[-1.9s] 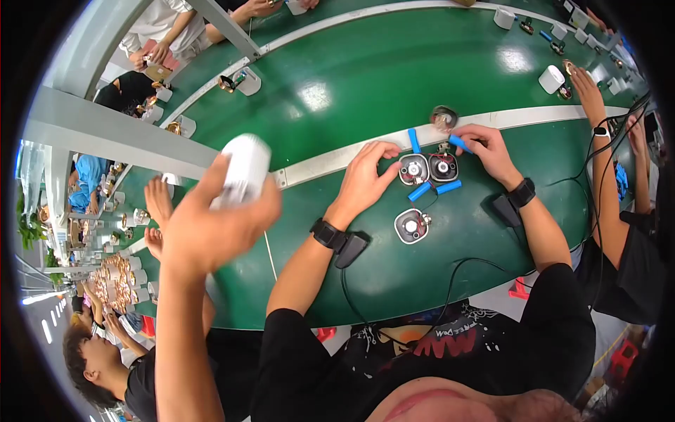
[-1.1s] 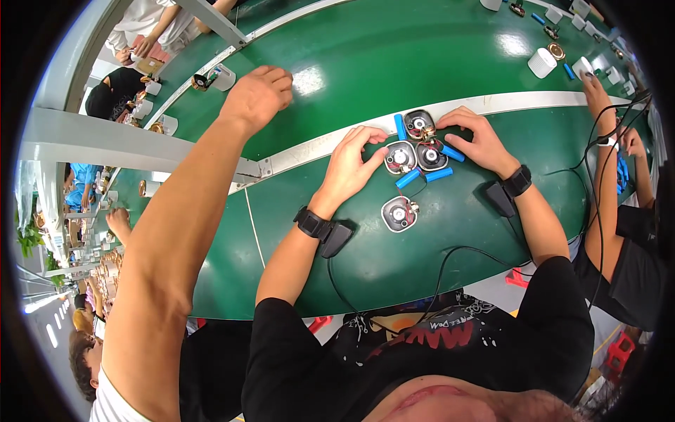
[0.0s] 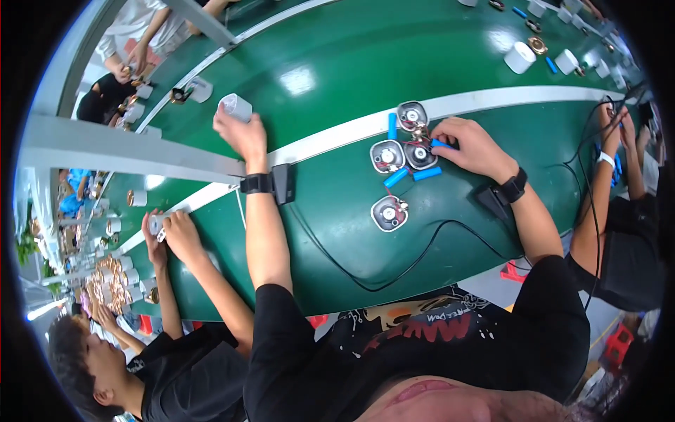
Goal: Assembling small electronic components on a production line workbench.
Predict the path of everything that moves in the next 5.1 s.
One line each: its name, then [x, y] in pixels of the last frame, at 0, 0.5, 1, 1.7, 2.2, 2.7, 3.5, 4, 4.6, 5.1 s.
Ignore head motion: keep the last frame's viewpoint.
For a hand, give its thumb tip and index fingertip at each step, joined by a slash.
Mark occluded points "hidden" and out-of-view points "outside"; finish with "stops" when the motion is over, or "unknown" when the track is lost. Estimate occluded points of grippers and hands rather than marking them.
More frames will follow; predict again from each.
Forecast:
white plastic housing: [236, 108] [263, 87] [355, 95] [365, 101] [362, 99] [351, 100] [262, 99] [211, 136] stops
white plastic housing: [519, 57] [519, 57] [519, 57] [519, 57] [519, 57] [519, 57] [519, 57] [519, 57] [435, 64] [226, 197]
speaker assembly with blue battery: [412, 117] [445, 99] [420, 42] [402, 125] [371, 131] [371, 141] [288, 98] [271, 107] [223, 138] [223, 138]
speaker assembly with blue battery: [537, 45] [537, 45] [537, 45] [537, 45] [537, 45] [537, 45] [537, 45] [509, 59] [451, 53] [401, 96]
left hand: [250, 105]/[214, 105] [271, 100]/[244, 92] [358, 113]/[350, 74] [362, 126]/[371, 82] [368, 124]/[372, 80] [372, 126]/[365, 80] [275, 111]/[245, 107] [304, 94]/[275, 75] [345, 100]/[324, 74] [379, 95]/[358, 69]
right hand: [440, 151]/[438, 142] [457, 108]/[442, 102] [410, 70]/[403, 61] [407, 94]/[400, 86] [413, 108]/[390, 95] [411, 114]/[385, 90] [526, 67]/[530, 59] [498, 63]/[490, 61] [439, 63]/[450, 39] [415, 65]/[396, 55]

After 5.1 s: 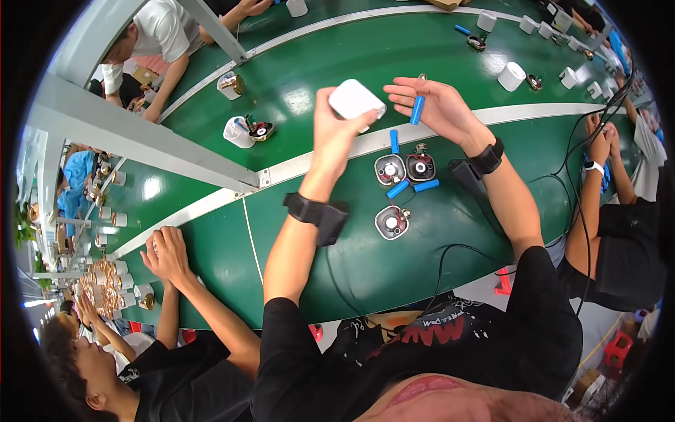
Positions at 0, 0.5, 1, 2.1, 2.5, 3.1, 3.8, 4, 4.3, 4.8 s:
white plastic housing: [356, 102] [378, 99] [388, 100] [404, 105] [406, 109] stops
speaker assembly with blue battery: [421, 90] [472, 67] [442, 68] [444, 67] [432, 66] [428, 76] [455, 71] [446, 73] [426, 73] [440, 97]
left hand: [380, 112]/[361, 89] [342, 96]/[363, 93] [353, 101]/[377, 99] [354, 106]/[383, 102] [361, 107]/[390, 108] [362, 108]/[382, 104] [355, 106]/[378, 105] [357, 107]/[381, 105] [359, 107]/[385, 107] [362, 109]/[390, 112]
right hand: [411, 87]/[394, 78] [416, 88]/[420, 85] [424, 72]/[414, 76] [402, 122]/[398, 104] [406, 112]/[401, 100] [405, 117]/[400, 104] [416, 110]/[414, 96] [415, 114]/[411, 103] [403, 116]/[398, 106] [407, 113]/[404, 108]

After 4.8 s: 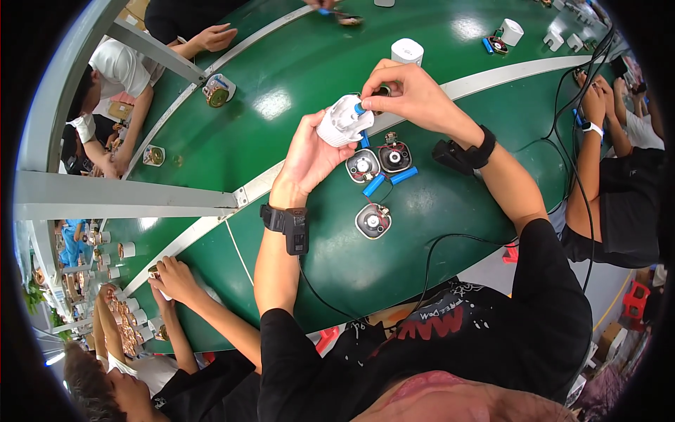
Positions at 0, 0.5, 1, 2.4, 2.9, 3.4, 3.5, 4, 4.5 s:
white plastic housing: [344, 120] [348, 132] [348, 117] [183, 183] stops
white plastic housing: [406, 53] [406, 53] [406, 53] [368, 72] [330, 102] [345, 109] [349, 110] [344, 120] [347, 124]
speaker assembly with blue battery: [380, 93] [389, 144] [387, 137] [172, 174] stops
speaker assembly with blue battery: [497, 45] [497, 45] [497, 45] [405, 69] [429, 56] [391, 58] [374, 61] [381, 59] [366, 70]
left hand: [320, 109]/[352, 105] [324, 108]/[353, 110] [313, 107]/[339, 102] [374, 91]/[353, 58] [339, 115]/[317, 89] [355, 128]/[334, 92] [356, 131]/[342, 93] [320, 116]/[353, 96] [320, 114]/[357, 104]
right hand: [368, 104]/[365, 99] [368, 125]/[347, 109] [372, 100]/[353, 87] [437, 58]/[426, 60] [406, 52]/[400, 51] [380, 81]/[376, 73] [379, 85]/[375, 76] [379, 93]/[378, 88] [369, 114]/[367, 107]

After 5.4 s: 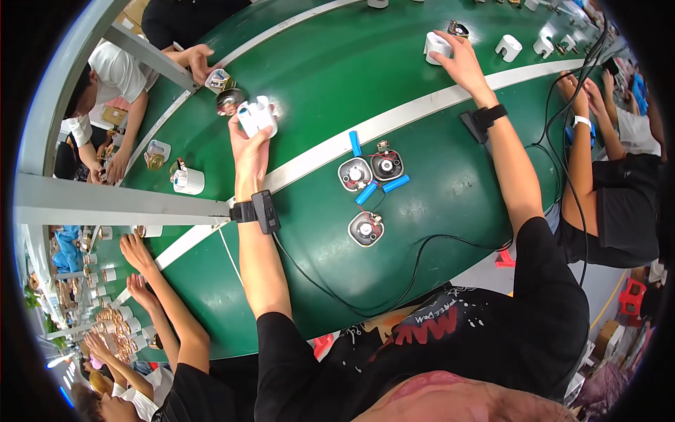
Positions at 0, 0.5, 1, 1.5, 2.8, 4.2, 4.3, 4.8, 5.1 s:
white plastic housing: [256, 117] [231, 139] [172, 190] stops
white plastic housing: [438, 47] [389, 51] [306, 120] [307, 126] [317, 134] [322, 137] [323, 137] [333, 134] [289, 123]
speaker assembly with blue battery: [230, 101] [214, 137] [167, 191] [167, 191] [167, 191] [167, 191] [167, 191] [167, 191] hidden
speaker assembly with blue battery: [386, 165] [386, 165] [386, 165] [384, 166] [348, 104] [361, 128] [362, 127] [357, 111] [315, 120]
left hand: [270, 126]/[253, 103] [248, 153]/[227, 144] [333, 130]/[298, 99] [328, 141]/[308, 111] [347, 146]/[330, 112] [355, 154]/[347, 107] [354, 154]/[347, 106] [358, 154]/[345, 106] [321, 137]/[301, 104]
right hand: [435, 50]/[438, 31] [407, 53]/[402, 53] [353, 124]/[339, 120] [379, 137]/[363, 135] [372, 116]/[370, 103] [366, 118]/[362, 117] [366, 118]/[362, 117] [364, 117]/[364, 120] [363, 108]/[347, 100]

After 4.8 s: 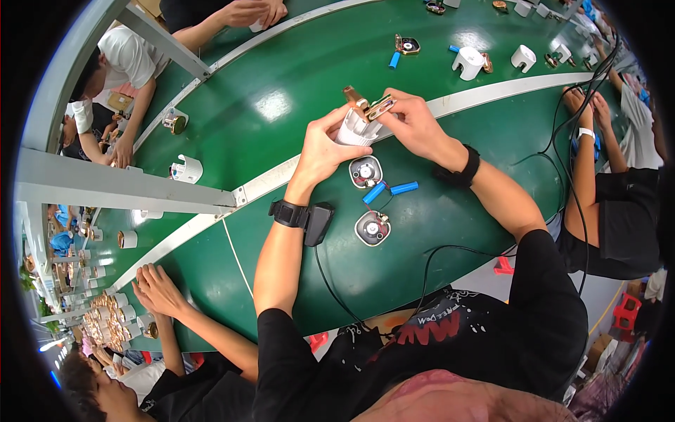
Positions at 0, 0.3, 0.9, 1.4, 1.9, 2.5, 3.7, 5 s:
white plastic housing: [358, 128] [310, 114] [260, 129] stops
white plastic housing: [467, 62] [467, 62] [467, 62] [467, 62] [424, 64] [373, 123] [370, 134] [367, 130]
speaker assembly with blue battery: [379, 108] [333, 114] [284, 112] stops
speaker assembly with blue battery: [407, 45] [407, 45] [398, 76] [501, 41] [479, 47] [419, 70] [390, 90] [395, 115]
left hand: [371, 151]/[361, 102] [334, 131]/[316, 97] [264, 147]/[237, 118] [444, 77]/[437, 42] [390, 97]/[374, 59] [359, 151]/[362, 107] [356, 164]/[365, 118] [355, 159]/[359, 112]
right hand: [379, 115]/[378, 118] [378, 106]/[362, 96] [398, 78]/[393, 73] [501, 41]/[494, 34] [462, 40]/[459, 34] [396, 94]/[390, 84] [383, 121]/[371, 110] [379, 125]/[372, 116]

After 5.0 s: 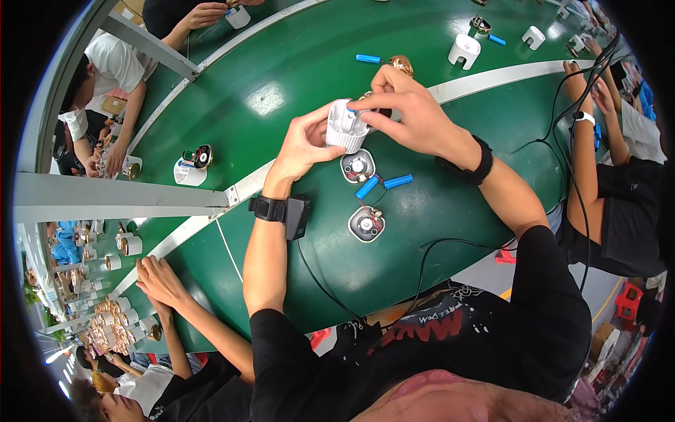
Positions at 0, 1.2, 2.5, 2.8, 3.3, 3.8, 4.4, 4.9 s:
white plastic housing: [347, 126] [212, 143] stops
white plastic housing: [464, 51] [464, 51] [369, 60] [356, 98] [345, 116] [336, 124] [331, 128] [281, 111]
speaker assembly with blue battery: [378, 108] [200, 128] stops
speaker assembly with blue battery: [400, 65] [373, 84] [488, 25] [449, 93] [419, 140] [373, 154] [366, 162] [315, 95]
left hand: [346, 153]/[349, 104] [242, 136]/[208, 123] [340, 97]/[317, 69] [344, 130]/[325, 76] [339, 145]/[337, 90] [331, 151]/[335, 96] [312, 145]/[334, 99] [289, 122]/[273, 86]
right hand: [369, 116]/[361, 107] [344, 71]/[342, 62] [428, 27]/[417, 10] [393, 67]/[393, 51] [379, 98]/[385, 93] [368, 116]/[371, 105] [365, 127]/[361, 118] [408, 54]/[402, 38]

